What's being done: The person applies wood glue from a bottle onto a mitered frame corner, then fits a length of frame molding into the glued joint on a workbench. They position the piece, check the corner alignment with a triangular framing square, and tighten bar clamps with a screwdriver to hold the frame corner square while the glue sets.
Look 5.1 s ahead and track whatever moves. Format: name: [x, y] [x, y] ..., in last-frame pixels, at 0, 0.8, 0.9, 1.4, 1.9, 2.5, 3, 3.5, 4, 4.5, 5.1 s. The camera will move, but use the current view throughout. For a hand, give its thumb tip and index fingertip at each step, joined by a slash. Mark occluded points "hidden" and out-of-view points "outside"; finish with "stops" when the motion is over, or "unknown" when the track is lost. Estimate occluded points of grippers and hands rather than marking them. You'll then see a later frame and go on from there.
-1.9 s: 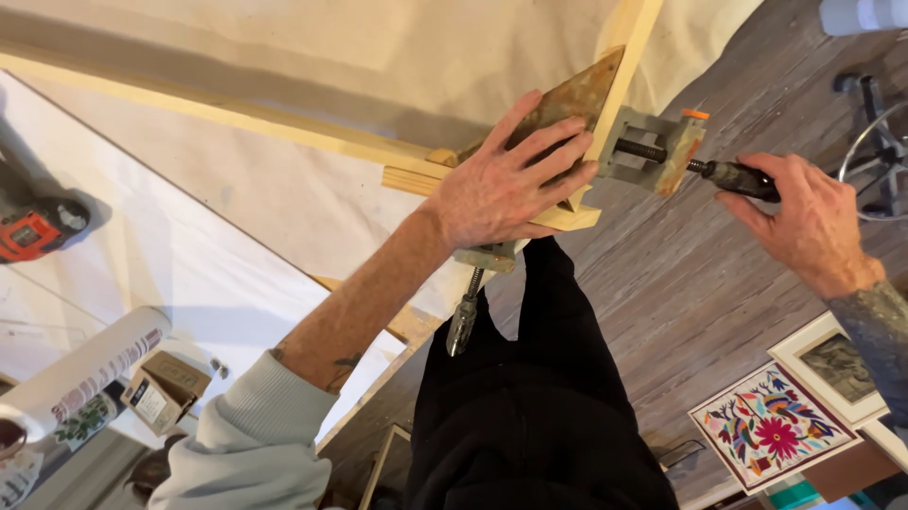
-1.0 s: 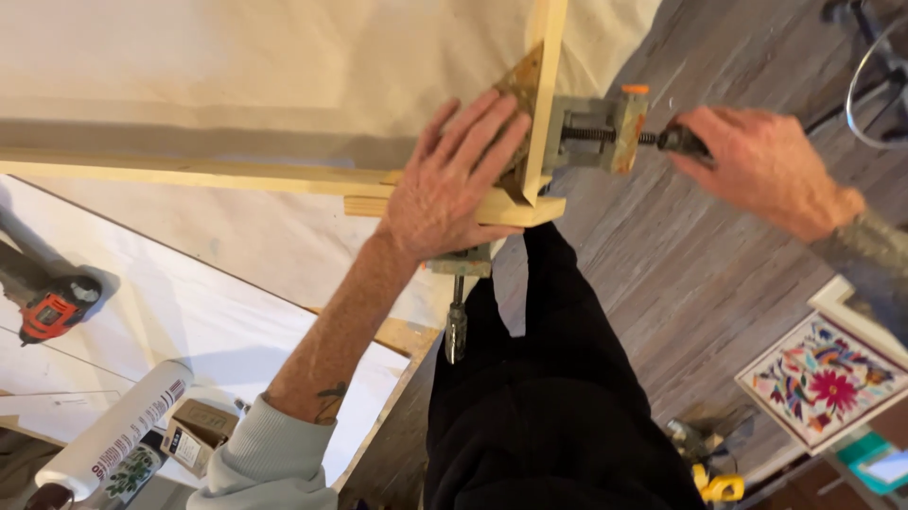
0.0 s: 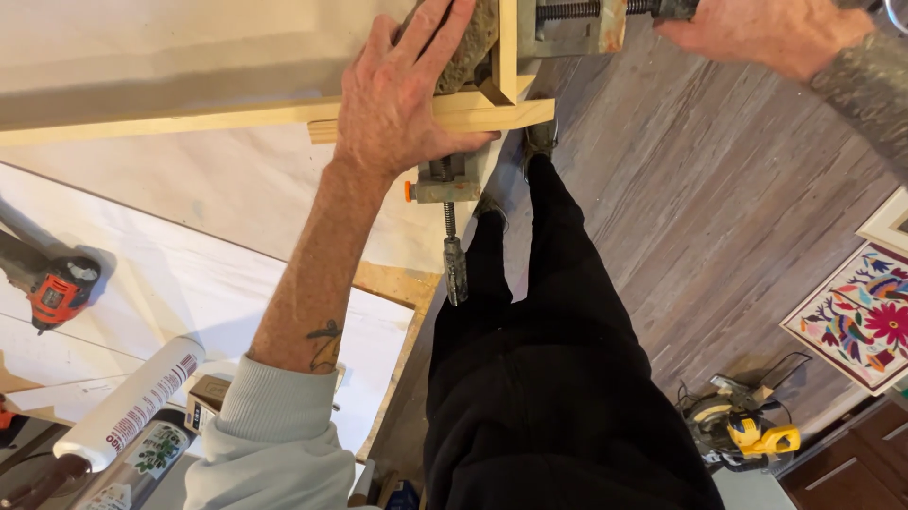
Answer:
gray screw clamp with orange button: [448, 195] [448, 195] [448, 195] [448, 195] [440, 211] [446, 215] stops
long mitered wood molding: [206, 118] [206, 118] [206, 118] [206, 118] [206, 118] [206, 118] [206, 118] [224, 133] [261, 141] stops
left hand: [484, 133]/outside [468, 155]/[446, 12] [468, 157]/[446, 14] [465, 152]/[437, 4] [459, 121]/[450, 5] [463, 137]/[459, 27] [449, 131]/[444, 14] [293, 146]/[302, 122] [301, 146]/[314, 125] [309, 148]/[322, 126] [315, 149]/[325, 127]

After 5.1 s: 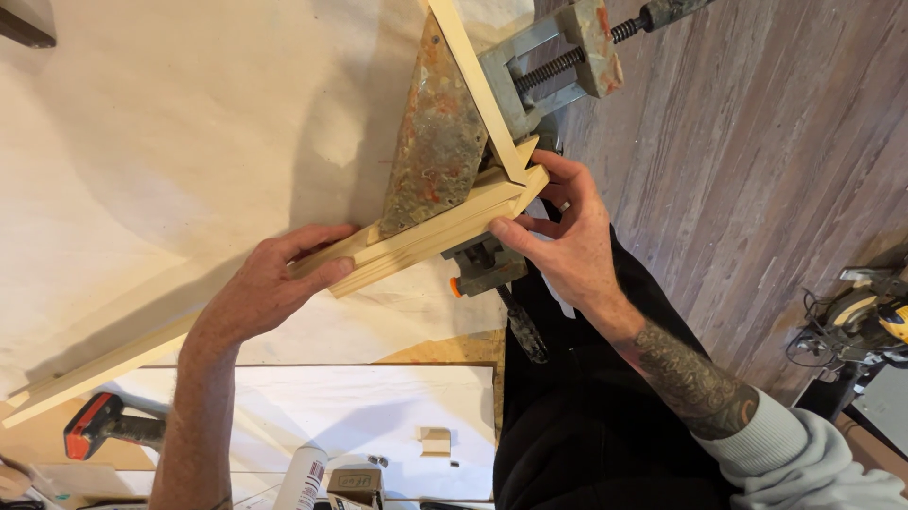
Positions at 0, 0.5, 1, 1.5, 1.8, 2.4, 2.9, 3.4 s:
long mitered wood molding: [301, 275] [309, 270] [316, 270] [315, 267] [311, 267] [297, 273] [244, 298] [160, 366]
left hand: [350, 265]/[350, 232] [349, 265]/[353, 233] [350, 266]/[354, 233] [352, 267]/[355, 232] [351, 264]/[354, 231] [358, 264]/[356, 231] [357, 268]/[358, 232] [373, 248]/[372, 221]
right hand: [496, 226]/[531, 157] [502, 221]/[539, 171] [489, 227]/[532, 176] [490, 227]/[530, 177] [490, 227]/[529, 176] [508, 196]/[545, 127] [521, 195]/[549, 130] [524, 178]/[516, 165]

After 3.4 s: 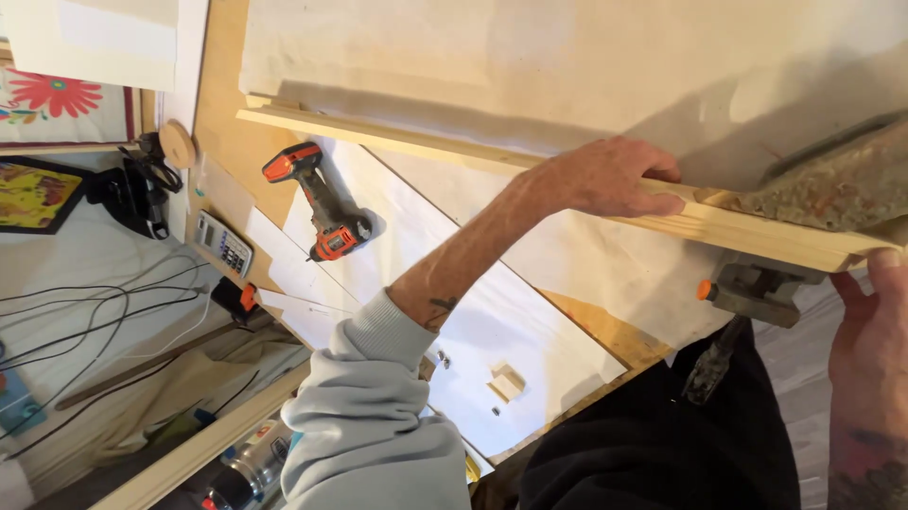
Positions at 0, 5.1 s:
left hand: [676, 208]/[668, 184] [307, 134]/[249, 102]

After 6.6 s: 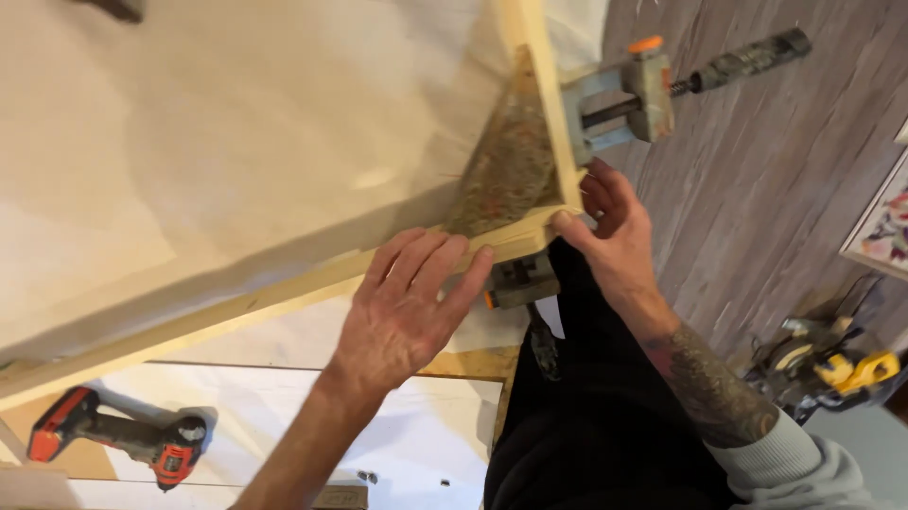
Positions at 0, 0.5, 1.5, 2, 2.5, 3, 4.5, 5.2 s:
long mitered wood molding: [284, 293] [346, 268] [330, 251] [414, 238] [412, 248] [398, 249] [396, 258] [317, 282]
left hand: [445, 286]/[472, 251] [507, 253]/[530, 216] [552, 216]/[542, 186] [543, 217]/[542, 190] [544, 217]/[544, 192] [542, 229]/[531, 205] [513, 396]/[468, 302] [511, 254]/[522, 217]
right hand: [564, 214]/[589, 162] [544, 222]/[576, 160] [577, 227]/[585, 193] [569, 228]/[573, 184] [577, 241]/[589, 192] [554, 192]/[596, 171] [463, 239]/[442, 234] [598, 233]/[597, 215]

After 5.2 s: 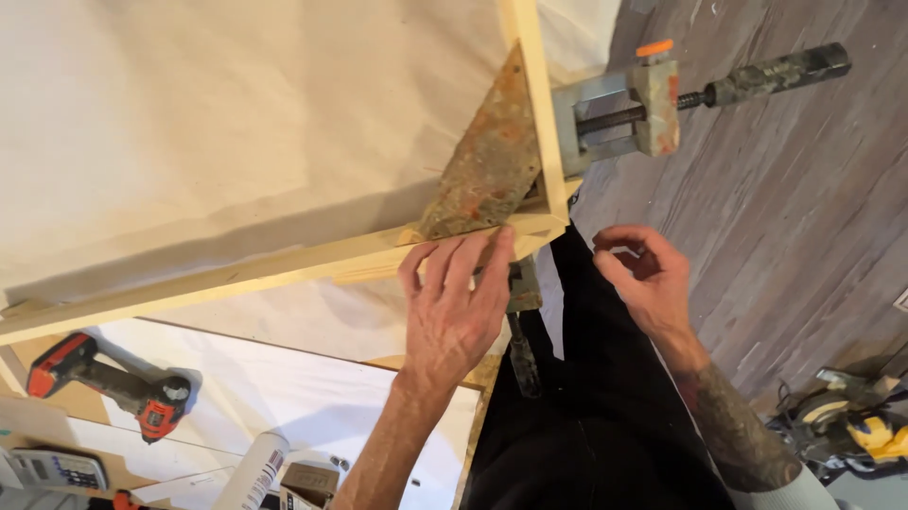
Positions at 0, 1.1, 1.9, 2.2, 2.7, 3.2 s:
long mitered wood molding: [284, 272] [295, 261] [298, 256] [301, 251] stops
short wood spacer block: [386, 271] [386, 271] [449, 249] [427, 255] [414, 263] [414, 261]
left hand: [495, 266]/[508, 229] [367, 249]/[363, 214] [429, 267]/[451, 233] [490, 282]/[518, 248] [497, 281]/[524, 246] [500, 275]/[524, 247]
right hand: [601, 253]/[602, 233] [565, 226]/[587, 191] [560, 227]/[588, 191] [564, 228]/[590, 192] [561, 232]/[590, 197] [589, 226]/[617, 194]

